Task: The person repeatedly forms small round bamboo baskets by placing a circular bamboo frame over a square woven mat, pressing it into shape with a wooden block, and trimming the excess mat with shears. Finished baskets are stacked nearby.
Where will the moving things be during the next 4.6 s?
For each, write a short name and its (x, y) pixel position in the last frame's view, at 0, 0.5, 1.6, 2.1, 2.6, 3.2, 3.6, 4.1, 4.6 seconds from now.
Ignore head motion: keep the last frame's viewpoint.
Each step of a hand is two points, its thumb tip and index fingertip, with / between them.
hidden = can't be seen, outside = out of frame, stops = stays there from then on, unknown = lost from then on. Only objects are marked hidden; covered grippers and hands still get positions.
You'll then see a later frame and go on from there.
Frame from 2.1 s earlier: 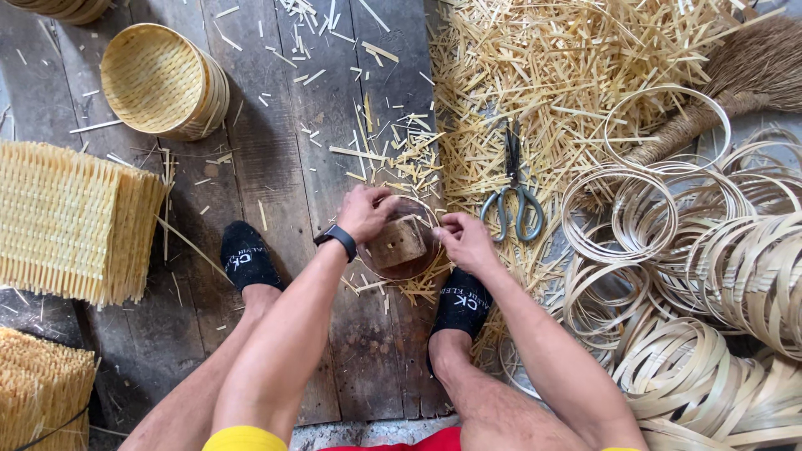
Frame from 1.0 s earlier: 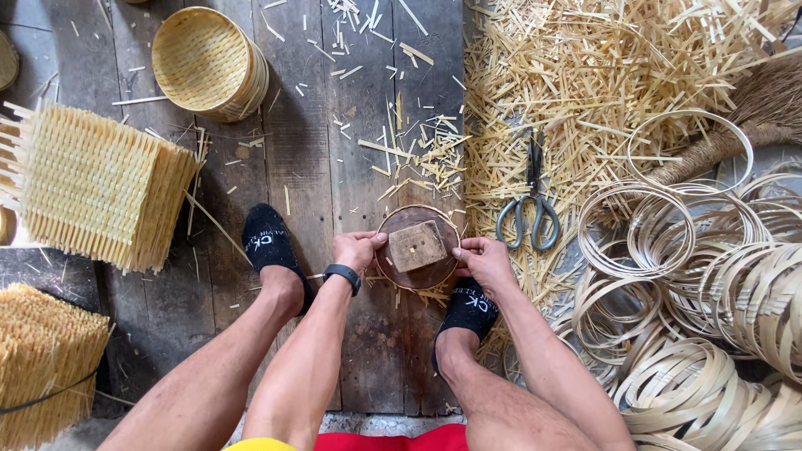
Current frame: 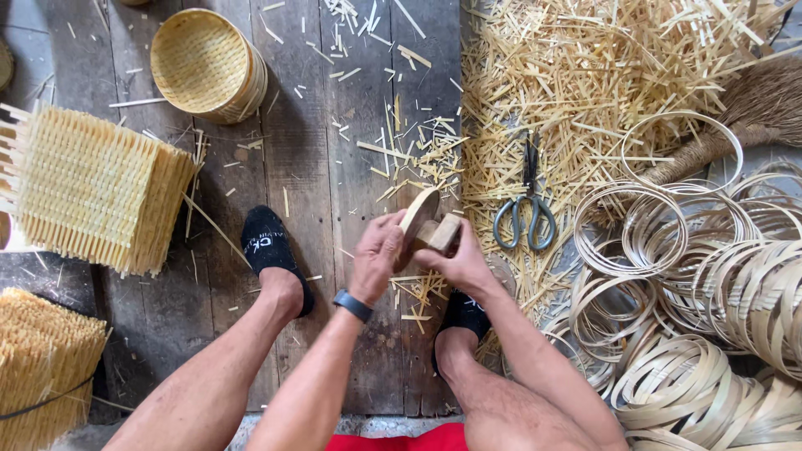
round wooden mold with block handle: (430, 231) (447, 239) (466, 255) (463, 254) (436, 204) (416, 214) hidden hidden hidden
small round bamboo basket: (411, 223) (390, 218) (187, 45) (194, 55) stops
woven bamboo mat basket body: (80, 188) (80, 188) (80, 188) (80, 188) (81, 172) outside (408, 214) (401, 227) (391, 231)
left hand: (399, 228)/(400, 209) (356, 184)/(354, 218) (227, 96)/(230, 87) (233, 105)/(240, 93) (169, 200)/(116, 179) outside (394, 281)/(415, 255) (362, 230)/(353, 224) (340, 228)/(306, 211)
right hand: (420, 250)/(450, 216) (456, 255)/(449, 239) (484, 263)/(468, 260) (480, 260)/(466, 255) (444, 236)/(448, 214) (440, 217)/(439, 209) (456, 224)/(455, 216) (443, 235)/(450, 224) (648, 197)/(650, 173)

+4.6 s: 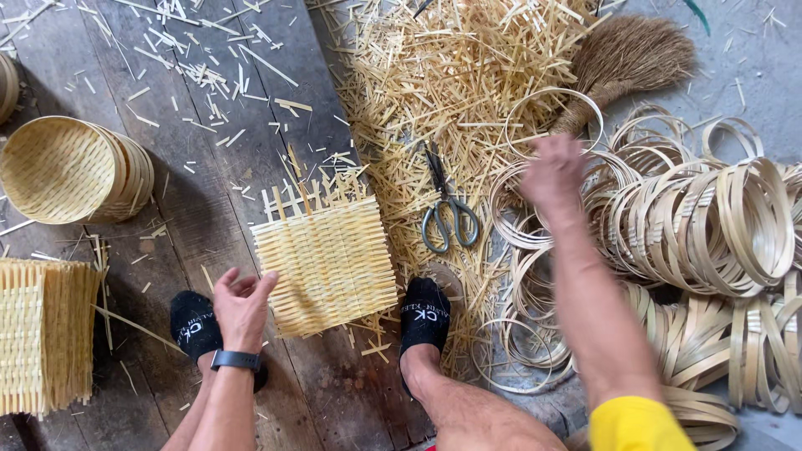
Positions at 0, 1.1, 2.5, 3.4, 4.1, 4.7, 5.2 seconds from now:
woven bamboo mat basket body: (326, 263) (323, 251) (323, 251) (323, 251) (323, 251) (323, 251) (336, 238)
thin bamboo ring: (554, 125) (382, 315) (350, 282) (334, 251) (329, 250) (333, 252) (335, 253)
left hand: (274, 276)/(236, 270) (331, 230)/(369, 257) (314, 243)/(307, 269) (298, 252)/(291, 247) (293, 252)/(285, 246) (298, 254)/(291, 248) (328, 213)/(328, 203)
right hand: (538, 163)/(533, 142) (360, 269)/(355, 254) (395, 215)/(411, 241) (377, 230)/(379, 221) (370, 225)/(372, 218) (373, 228)/(376, 218) (353, 300)/(325, 244)

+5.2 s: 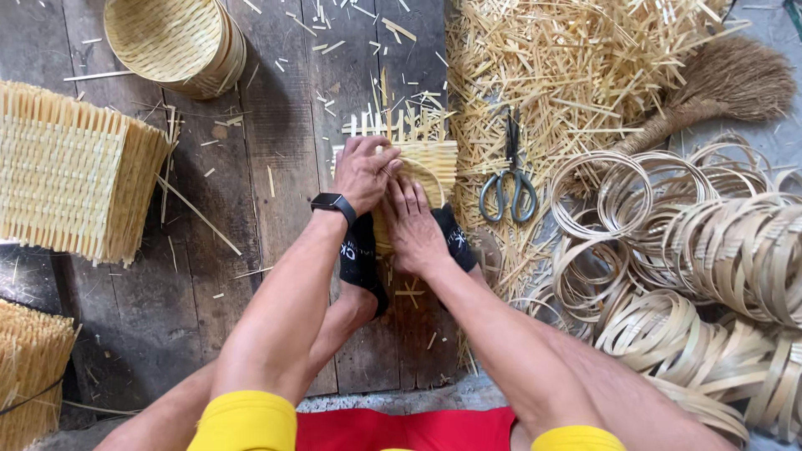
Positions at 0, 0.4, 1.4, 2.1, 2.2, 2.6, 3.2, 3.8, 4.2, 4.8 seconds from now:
round wooden mold with block handle: hidden hidden hidden (384, 199) (386, 199) (399, 198) (397, 192) (407, 200) stops
woven bamboo mat basket body: (407, 185) (410, 185) (396, 208) (393, 203) (394, 200) (405, 191) (398, 190) (407, 195) stops
metal shears: (511, 170) (511, 170) (511, 170) (502, 165) (500, 169) (505, 179) (455, 221) (473, 209) (471, 205) (466, 200)
left hand: (396, 160)/(398, 151) (395, 162)/(394, 160) (393, 152)/(387, 153) (357, 225)/(361, 218) (376, 216)/(358, 192) (412, 232)/(393, 169) (406, 218)/(382, 177) (413, 224)/(389, 176) (395, 232)/(406, 184) (418, 227)/(377, 180)
right hand: (395, 253)/(384, 190) (392, 242)/(391, 197) (410, 139)/(405, 145) (483, 197)/(513, 180) (480, 200)/(516, 182) (486, 209)/(488, 205) (439, 242)/(448, 254) (484, 215)/(497, 217) (487, 208)/(496, 206) (472, 209)/(491, 198)

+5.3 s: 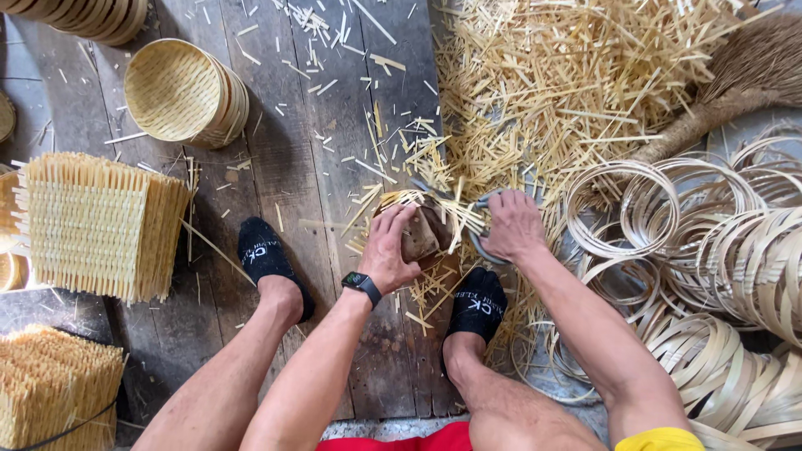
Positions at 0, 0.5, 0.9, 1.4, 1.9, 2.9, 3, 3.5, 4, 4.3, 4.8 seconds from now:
round wooden mold with block handle: (417, 232) (410, 226) (416, 230) (411, 227) (413, 228) (416, 237) (416, 238) (420, 246) (414, 248) (420, 259) (416, 258)
woven bamboo mat basket body: (411, 228) (405, 225) (411, 226) (408, 225) (410, 227) (411, 236) (411, 236) (416, 245) (414, 248) (420, 257) (416, 257)
thin bamboo ring: (411, 231) (407, 226) (411, 228) (408, 226) (410, 228) (411, 237) (411, 237) (416, 245) (414, 248) (420, 257) (416, 257)
metal shears: (466, 213) (472, 212) (480, 216) (487, 220) (489, 219) (478, 220) (476, 219) (475, 221) (517, 176) stops
left hand: (417, 261)/(408, 201) (422, 252)/(391, 205) (410, 260)/(417, 210) (430, 258)/(430, 224) (431, 261)/(413, 207) (417, 272)/(427, 223) (414, 271)/(425, 221) (414, 276)/(433, 228) (409, 216)/(390, 194) (425, 229)/(424, 217) (406, 212)/(403, 203)
right hand: (485, 221)/(501, 212) (505, 212)/(501, 211) (512, 222)/(506, 212) (511, 220)/(512, 219) (512, 228)/(515, 216) (506, 220)/(504, 214) (511, 225)/(504, 220) (500, 230)/(504, 215) (506, 212)/(538, 196) (442, 245)/(444, 237) (444, 240)/(462, 224)

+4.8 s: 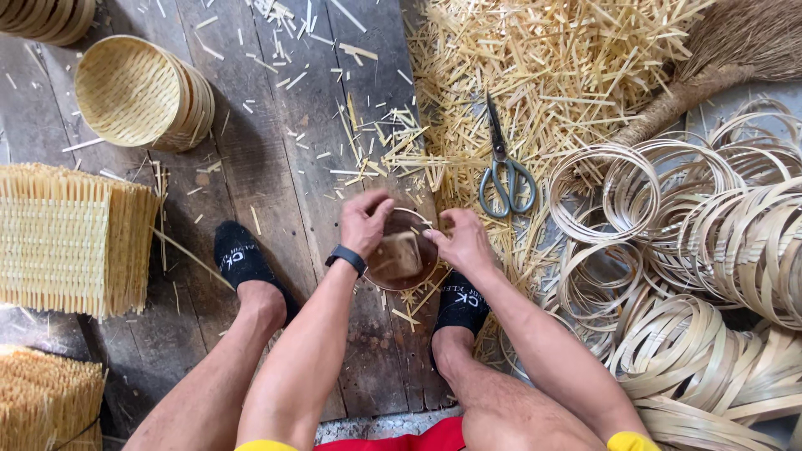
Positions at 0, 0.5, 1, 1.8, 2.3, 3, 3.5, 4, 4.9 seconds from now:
round wooden mold with block handle: (400, 251) (397, 249) (401, 242) (409, 238) (414, 233) (445, 245) (434, 249) (445, 246) (392, 212)
woven bamboo mat basket body: (400, 249) (397, 250) (401, 242) (392, 232) (401, 223) (353, 227) (335, 166) (116, 61) (121, 64)
thin bamboo ring: (400, 249) (397, 250) (401, 242) (396, 235) (403, 227) (353, 227) (335, 166) (116, 61) (121, 64)
left hand: (387, 204)/(384, 195) (366, 241)/(360, 234) (384, 269)/(386, 262) (375, 232)/(377, 218) (383, 212)/(386, 203) (315, 194)/(313, 195) (333, 207)/(348, 198) (160, 104)/(167, 90) (360, 189)/(359, 179)
right hand: (427, 230)/(445, 213) (432, 244)/(443, 236) (434, 251)/(440, 251) (401, 248)/(428, 222) (396, 260)/(437, 221) (463, 262)/(464, 224) (461, 255)/(457, 227) (475, 250)/(467, 225) (442, 188)/(421, 194)

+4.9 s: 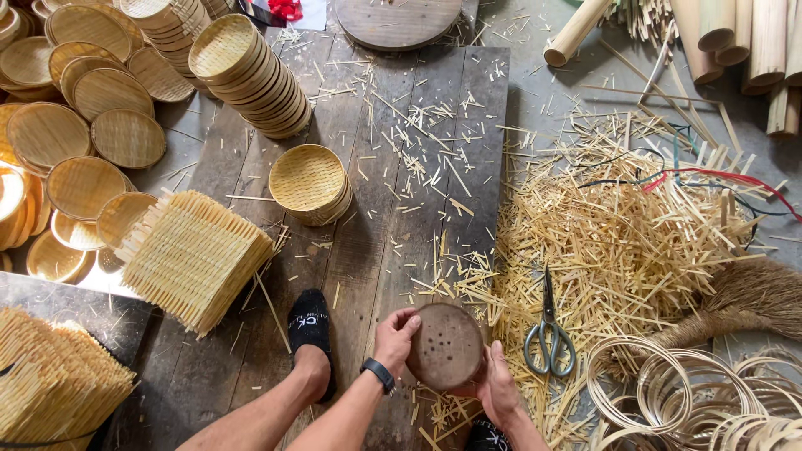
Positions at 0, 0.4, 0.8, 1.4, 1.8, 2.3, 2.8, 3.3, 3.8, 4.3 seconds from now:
round wooden mold with block handle: (442, 346) (436, 338) (438, 338) (438, 338) (430, 334) (428, 334) (431, 331) hidden hidden hidden
square woven bamboo mat: (190, 263) (190, 263) (185, 259) (187, 257) (167, 234) (177, 254) (225, 159) (437, 334) (438, 338) (437, 344)
left hand: (420, 316)/(420, 308) (283, 258)/(259, 231) (229, 281)/(202, 257) (220, 285)/(197, 256) (239, 314)/(231, 282) (246, 312)/(248, 284) (266, 269)/(278, 240) (424, 393)/(439, 364) (398, 331)/(393, 323) (395, 340)/(388, 331)
right hand: (495, 340)/(470, 339) (472, 373)/(461, 382) (475, 372)/(464, 377) (472, 376)/(463, 376) (447, 358)/(442, 360) (449, 358)/(439, 367) (470, 345)/(468, 347) (468, 347)/(471, 340) (467, 350)/(471, 344) (465, 355)/(469, 346)

